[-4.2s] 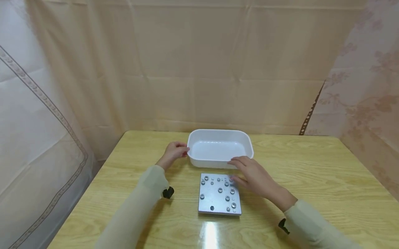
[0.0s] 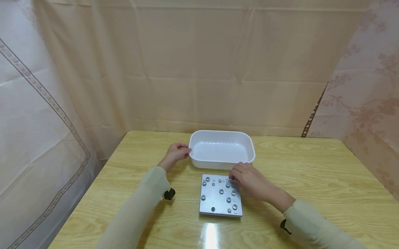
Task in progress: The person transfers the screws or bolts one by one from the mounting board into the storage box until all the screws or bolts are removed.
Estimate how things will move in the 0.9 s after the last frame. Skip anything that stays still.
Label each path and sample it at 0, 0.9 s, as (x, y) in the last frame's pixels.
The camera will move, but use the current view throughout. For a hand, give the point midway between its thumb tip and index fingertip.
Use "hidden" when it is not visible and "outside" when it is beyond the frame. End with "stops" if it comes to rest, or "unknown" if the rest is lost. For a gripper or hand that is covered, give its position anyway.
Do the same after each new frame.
right hand: (232, 180) (234, 171)

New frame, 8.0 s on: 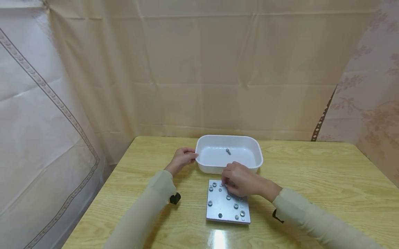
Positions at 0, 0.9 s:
small silver bolt: (226, 184) (225, 174)
right hand: (225, 185) (224, 172)

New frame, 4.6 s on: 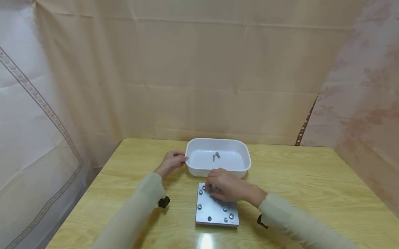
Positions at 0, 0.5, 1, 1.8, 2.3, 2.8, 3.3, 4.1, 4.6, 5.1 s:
small silver bolt: (210, 192) (210, 192) (209, 192) (209, 192) (209, 192) (210, 191) (211, 183) (212, 168) (214, 163) (215, 156)
right hand: (209, 192) (208, 194) (208, 195) (208, 194) (209, 193) (209, 191) (211, 183) (211, 167) (213, 161) (215, 155)

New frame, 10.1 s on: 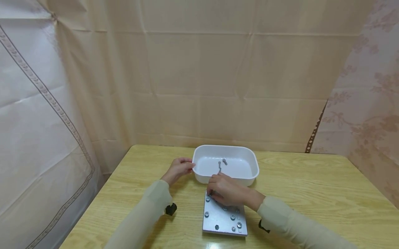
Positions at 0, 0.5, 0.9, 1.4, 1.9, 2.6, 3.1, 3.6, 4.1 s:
large silver bolt: (211, 193) (211, 192) (211, 192) (211, 191) (211, 191) (212, 191) (213, 191) (215, 187) (216, 183)
right hand: (209, 196) (210, 195) (210, 195) (210, 194) (210, 193) (212, 192) (212, 191) (214, 187) (215, 183)

